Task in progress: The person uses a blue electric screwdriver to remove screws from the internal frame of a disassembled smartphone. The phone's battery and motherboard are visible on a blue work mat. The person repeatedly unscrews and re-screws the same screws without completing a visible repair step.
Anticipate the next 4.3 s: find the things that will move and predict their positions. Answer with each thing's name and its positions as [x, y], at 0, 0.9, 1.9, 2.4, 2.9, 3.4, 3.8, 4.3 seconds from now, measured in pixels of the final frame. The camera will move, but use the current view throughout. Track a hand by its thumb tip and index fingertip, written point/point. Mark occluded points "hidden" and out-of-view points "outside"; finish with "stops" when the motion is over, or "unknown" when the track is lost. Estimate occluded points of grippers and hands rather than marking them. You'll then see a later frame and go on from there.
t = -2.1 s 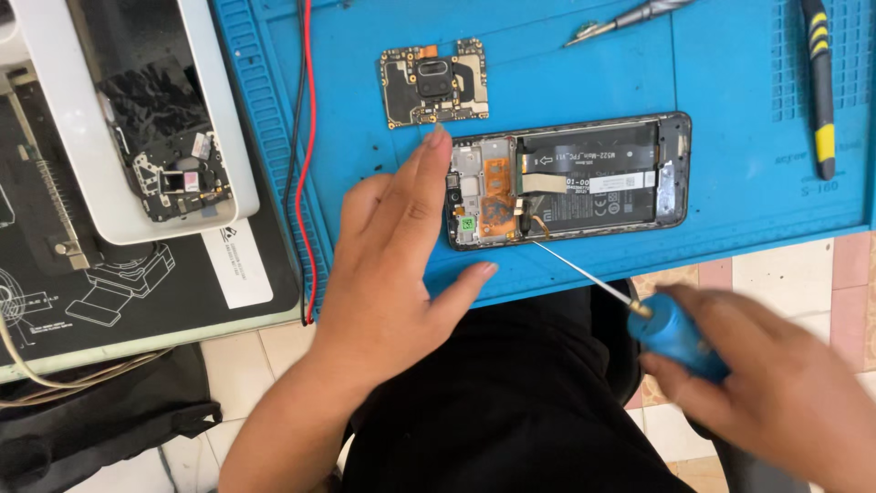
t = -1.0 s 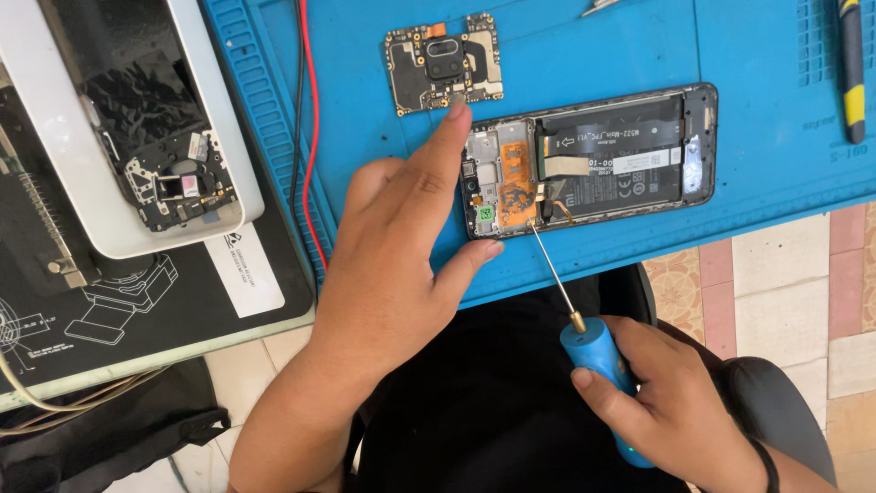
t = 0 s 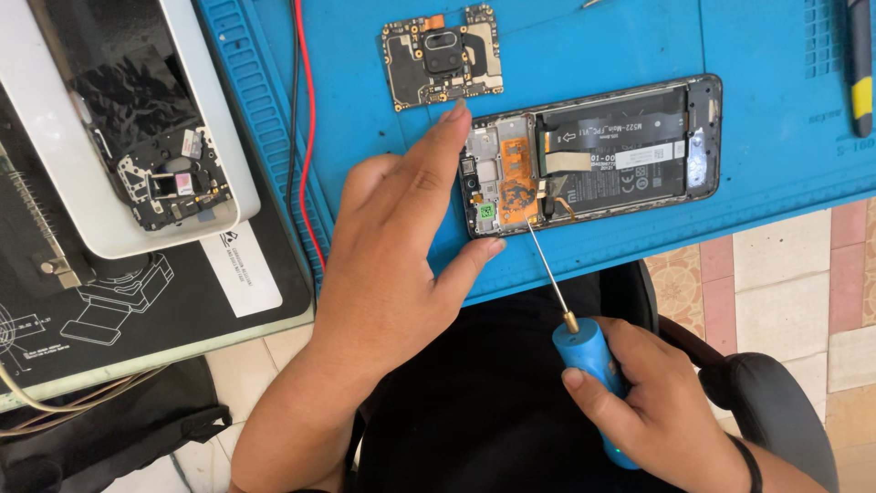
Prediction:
blue electric screwdriver: [589, 359] [597, 349] [597, 333] [687, 274] [705, 209] [698, 195] [698, 188] [689, 185]
opened smartphone with battery: [590, 156] [602, 132] [651, 95] [640, 91] [632, 86] [618, 67] [624, 60] [630, 70]
left hand: [498, 246]/[459, 112] [505, 227]/[475, 89] [523, 211]/[525, 53] [553, 224]/[498, 31] [570, 210]/[489, 26] [557, 197]/[486, 18] [561, 178]/[499, 5] [571, 180]/[508, 19]
right hand: [571, 376]/[580, 333] [580, 367]/[586, 324] [580, 352]/[587, 310] [668, 301]/[684, 231] [701, 218]/[709, 166] [695, 213]/[697, 157] [698, 208]/[698, 144] [691, 196]/[691, 145]

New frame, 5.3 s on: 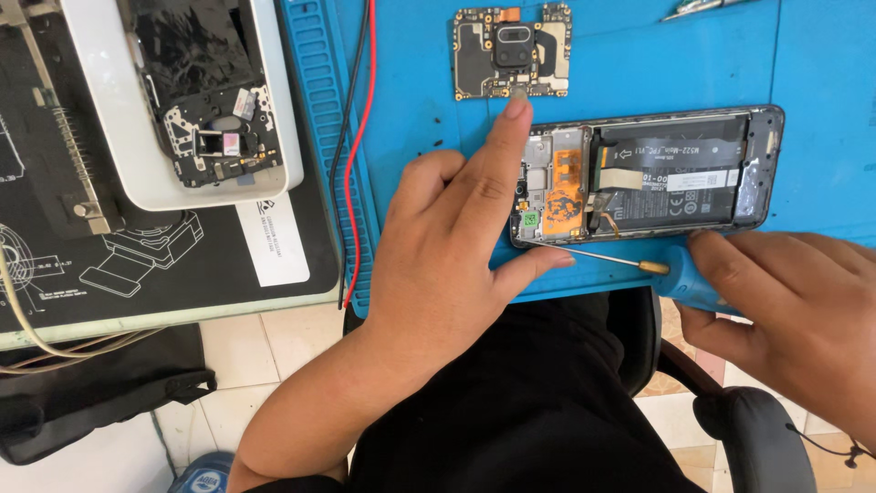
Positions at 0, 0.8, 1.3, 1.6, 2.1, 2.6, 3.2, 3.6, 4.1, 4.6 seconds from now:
blue electric screwdriver: [690, 278] [710, 334] [604, 324] [596, 315] [588, 301] [585, 297] [587, 297] [602, 299] [595, 297] [590, 288]
opened smartphone with battery: [645, 177] [634, 183] [616, 136] [603, 118] [601, 97] [605, 86] [616, 79] [628, 87] [641, 90] [671, 93]
left hand: [568, 266]/[521, 105] [550, 284]/[483, 103] [534, 284]/[430, 48] [525, 266]/[407, 22] [524, 252]/[398, 0] [527, 243]/outside [531, 244]/outside [530, 236]/[458, 58] [543, 235]/[494, 99] [560, 232]/[515, 98]
right hand: [691, 290]/[699, 239] [681, 363]/[696, 285] [588, 343]/[591, 300] [574, 336]/[587, 294] [569, 321]/[588, 298] [569, 318]/[590, 305] [576, 318]/[589, 307] [593, 319]/[590, 296] [585, 320]/[593, 286] [570, 312]/[586, 242]

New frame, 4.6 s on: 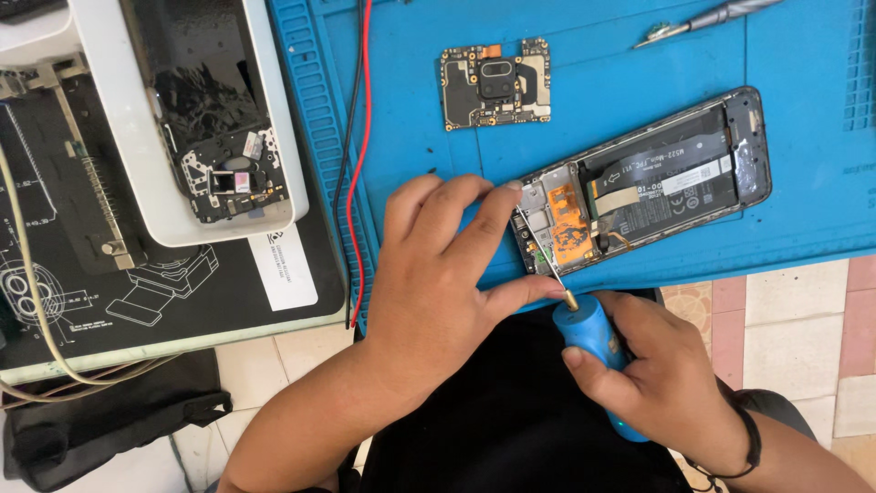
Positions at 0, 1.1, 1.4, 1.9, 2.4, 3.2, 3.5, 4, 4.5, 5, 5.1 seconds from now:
blue electric screwdriver: [590, 333] [623, 346] [629, 350] [640, 356] [649, 362] [686, 367] [724, 369] [809, 332] [849, 245] [867, 242] outside
opened smartphone with battery: [638, 185] [676, 198] [683, 204] [696, 210] [700, 216] [708, 219] [708, 219] [708, 219] [706, 230] [722, 244] [728, 244]
left hand: [556, 295]/[510, 190] [611, 313]/[563, 219] [619, 321]/[569, 225] [631, 329]/[582, 237] [635, 333]/[588, 245] [642, 327]/[584, 221] [613, 310]/[612, 254] [524, 251]/[497, 255] [576, 311]/[579, 225] [643, 318]/[591, 165] [652, 320]/[600, 160]
right hand: [574, 355]/[584, 291] [598, 362]/[626, 313] [602, 369]/[635, 323] [610, 373]/[648, 327] [620, 378]/[647, 322] [670, 401]/[671, 336] [705, 404]/[700, 332] [779, 368]/[789, 298] [778, 290]/[827, 177] [806, 281]/[815, 183] [853, 261]/[841, 163]

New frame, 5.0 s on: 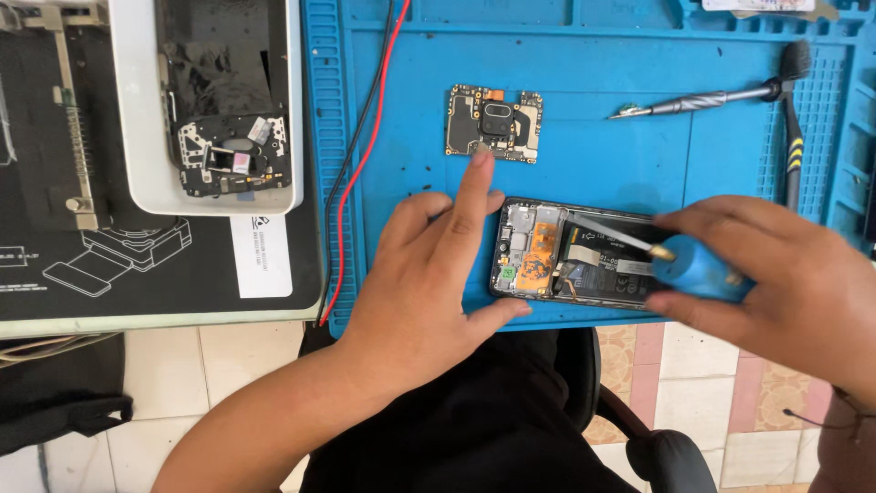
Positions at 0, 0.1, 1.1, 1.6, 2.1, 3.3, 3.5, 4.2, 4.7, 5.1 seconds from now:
blue electric screwdriver: [698, 268] [722, 250] [717, 227] [740, 216] [755, 203] [757, 196] [758, 197] [761, 196] [763, 198] [768, 195]
opened smartphone with battery: [591, 255] [597, 256] [631, 248] [650, 247] [667, 252] [678, 249] [680, 249] [691, 249] stops
left hand: [521, 313]/[479, 155] [528, 315]/[490, 155] [568, 295]/[543, 195] [586, 297]/[563, 191] [602, 301]/[587, 189] [614, 300]/[601, 178] [614, 301]/[602, 179] [624, 300]/[615, 177] [628, 300]/[615, 178] [628, 298]/[614, 169]
right hand: [656, 299]/[666, 215] [691, 285]/[686, 201] [711, 251]/[706, 186] [737, 244]/[721, 180] [752, 226]/[734, 165] [750, 222]/[743, 158] [751, 225]/[741, 159] [753, 225]/[748, 159] [759, 221]/[750, 157] [759, 215]/[757, 154]

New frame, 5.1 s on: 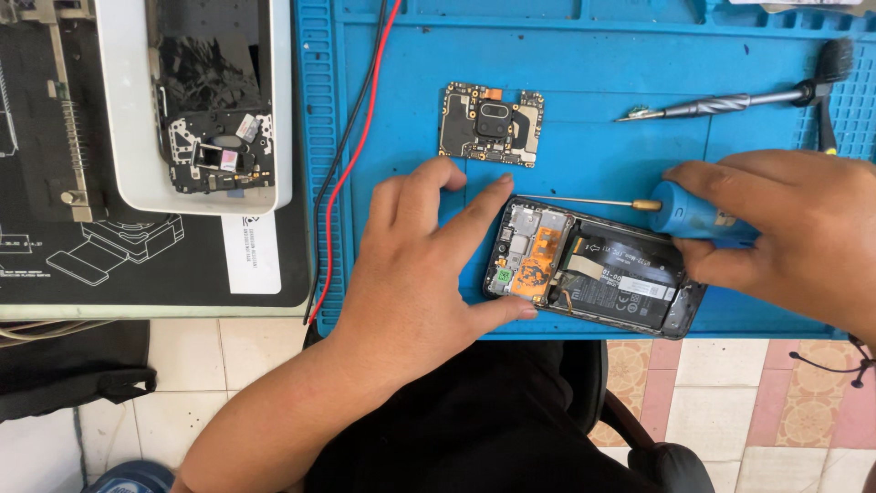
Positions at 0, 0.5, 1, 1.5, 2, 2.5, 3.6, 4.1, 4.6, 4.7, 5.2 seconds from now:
blue electric screwdriver: [691, 215] [708, 240] [704, 254] [697, 255] [702, 256] [708, 253] [724, 228] [723, 223] [774, 237] [778, 241] [778, 233]
opened smartphone with battery: [597, 267] [595, 262] [591, 265] [579, 264] [579, 263] [586, 256] [603, 230] [608, 226] [618, 216] [619, 215] [627, 217]
left hand: [525, 318]/[506, 187] [526, 313]/[505, 188] [529, 320]/[503, 192] [521, 317]/[490, 192] [521, 315]/[493, 188] [526, 305]/[501, 179] [535, 291]/[509, 144] [537, 289]/[506, 139] [538, 280]/[508, 127] [540, 280]/[506, 127] [546, 283]/[511, 130]
right hand: [684, 235]/[680, 172] [698, 255]/[694, 193] [692, 273]/[697, 209] [683, 279]/[695, 212] [685, 287]/[699, 214] [701, 273]/[703, 207] [717, 250]/[718, 178] [716, 257]/[725, 174] [756, 267]/[767, 186] [758, 269]/[768, 191] [764, 258]/[770, 176]

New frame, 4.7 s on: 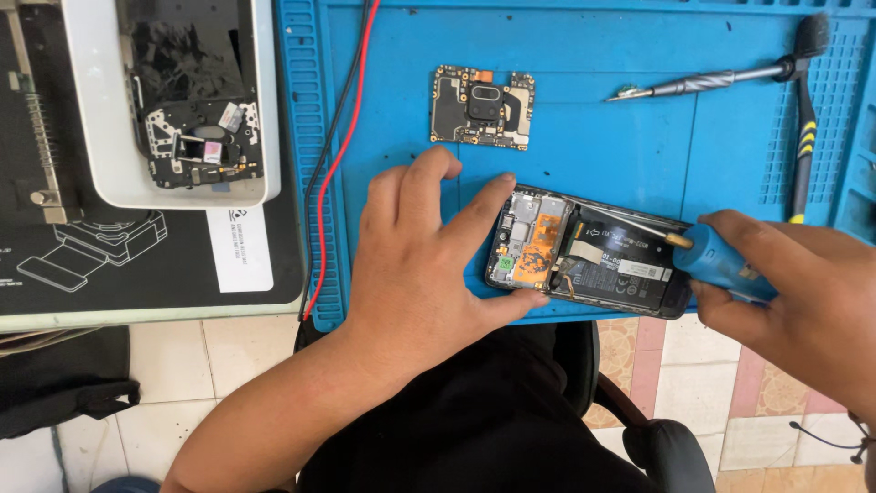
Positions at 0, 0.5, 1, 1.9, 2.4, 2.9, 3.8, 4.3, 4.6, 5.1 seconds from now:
blue electric screwdriver: [716, 259] [714, 254] [708, 256] [734, 307] [635, 376] [575, 359] [580, 344] [581, 339] stops
opened smartphone with battery: [591, 252] [597, 253] [595, 253] [603, 261] [613, 227] [592, 204] [605, 189] [614, 187] stops
left hand: [533, 301]/[502, 186] [538, 303]/[506, 188] [537, 303]/[505, 186] [542, 317]/[497, 208] [556, 336]/[493, 212] [534, 319]/[460, 163] [550, 305]/[500, 167] [558, 302]/[512, 168] [542, 302]/[507, 166] [547, 299]/[501, 162]
right hand: [703, 281]/[707, 219] [705, 273]/[706, 211] [696, 270]/[703, 212] [707, 333]/[730, 267] [615, 394]/[622, 337] [563, 377]/[564, 325] [565, 364]/[571, 315] [568, 360]/[570, 307] [569, 363]/[570, 310] [576, 361]/[580, 307]

